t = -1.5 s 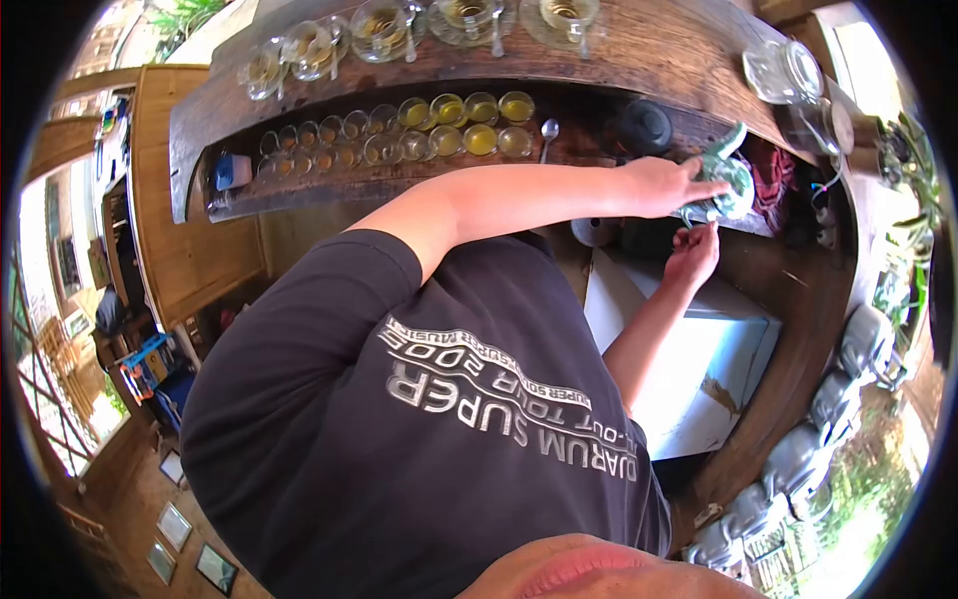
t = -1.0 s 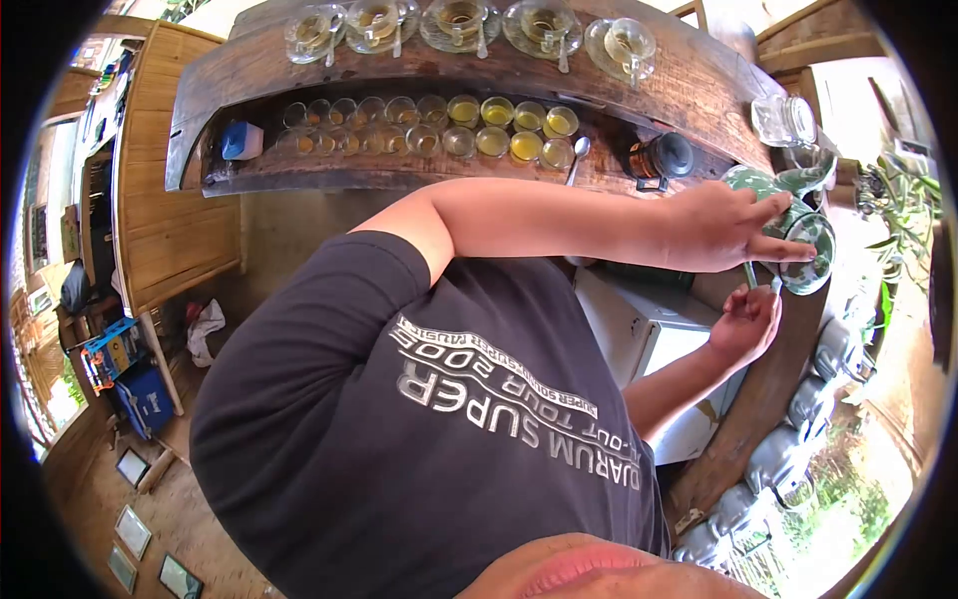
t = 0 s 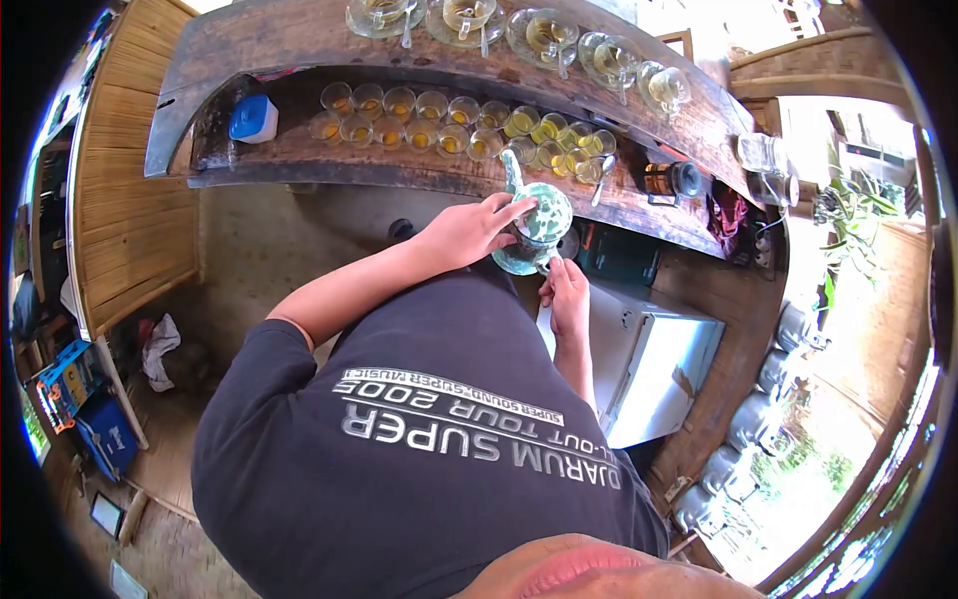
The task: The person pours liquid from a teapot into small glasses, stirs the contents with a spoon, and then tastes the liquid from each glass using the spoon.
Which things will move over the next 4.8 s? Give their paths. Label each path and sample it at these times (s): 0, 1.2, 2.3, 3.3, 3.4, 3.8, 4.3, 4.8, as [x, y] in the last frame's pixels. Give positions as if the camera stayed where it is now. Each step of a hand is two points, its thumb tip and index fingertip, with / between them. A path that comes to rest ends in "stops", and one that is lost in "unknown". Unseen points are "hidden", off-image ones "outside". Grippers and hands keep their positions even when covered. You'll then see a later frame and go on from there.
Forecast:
green and white mottled teapot: [534, 226] [531, 226] [525, 230] [534, 230] [542, 233] [561, 255] [648, 301] [716, 256]
left hand: [511, 239]/[532, 197] [506, 237]/[524, 195] [502, 240]/[521, 194] [509, 245]/[530, 201] [518, 248]/[544, 207] [539, 272]/[568, 235] [641, 312]/[666, 289] [706, 274]/[736, 247]
right hand: [555, 253]/[552, 275] [552, 253]/[548, 277] [549, 257]/[545, 282] [556, 259]/[550, 283] [563, 265]/[556, 288] [578, 282]/[568, 297] [647, 319]/[638, 328] [718, 275]/[711, 289]

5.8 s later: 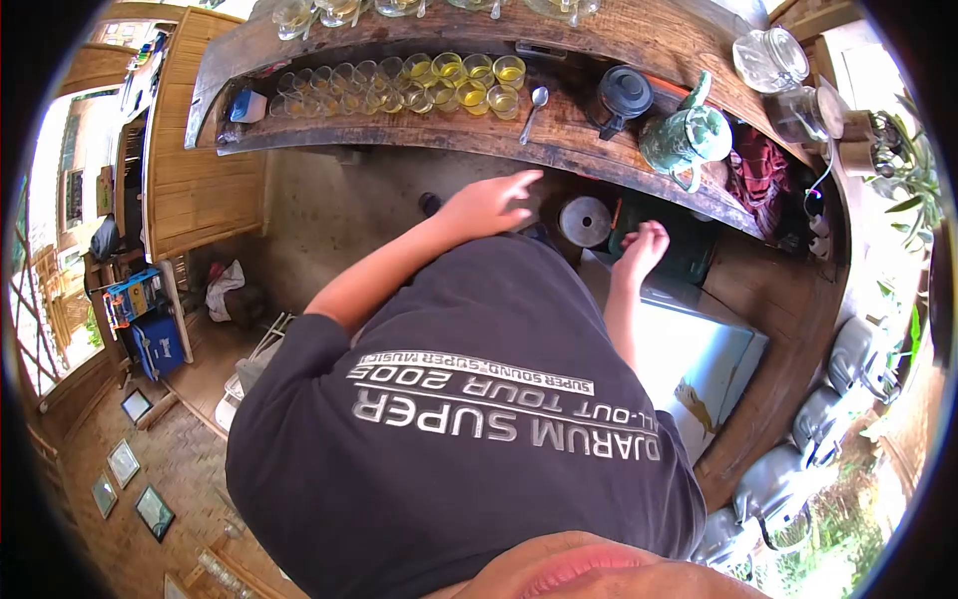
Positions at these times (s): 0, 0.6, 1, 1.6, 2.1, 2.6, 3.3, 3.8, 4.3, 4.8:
metal spoon: [533, 114] [533, 114] [546, 108] [379, 87] [372, 90] [369, 90] hidden hidden [376, 92] [368, 93]
left hand: [523, 210]/[539, 165] [402, 159]/[402, 130] [352, 123]/[355, 97] [337, 106]/[344, 92] [356, 102]/[360, 80] [361, 101]/[366, 76] stops
right hand: [646, 220]/[650, 218] [518, 121]/[537, 128] [535, 116]/[551, 123] [391, 93]/[399, 90] [369, 91]/[376, 88] [374, 82]/[383, 84] [376, 87]/[381, 89] [381, 85]/[384, 83] [382, 88]/[389, 90] [371, 92]/[381, 95]

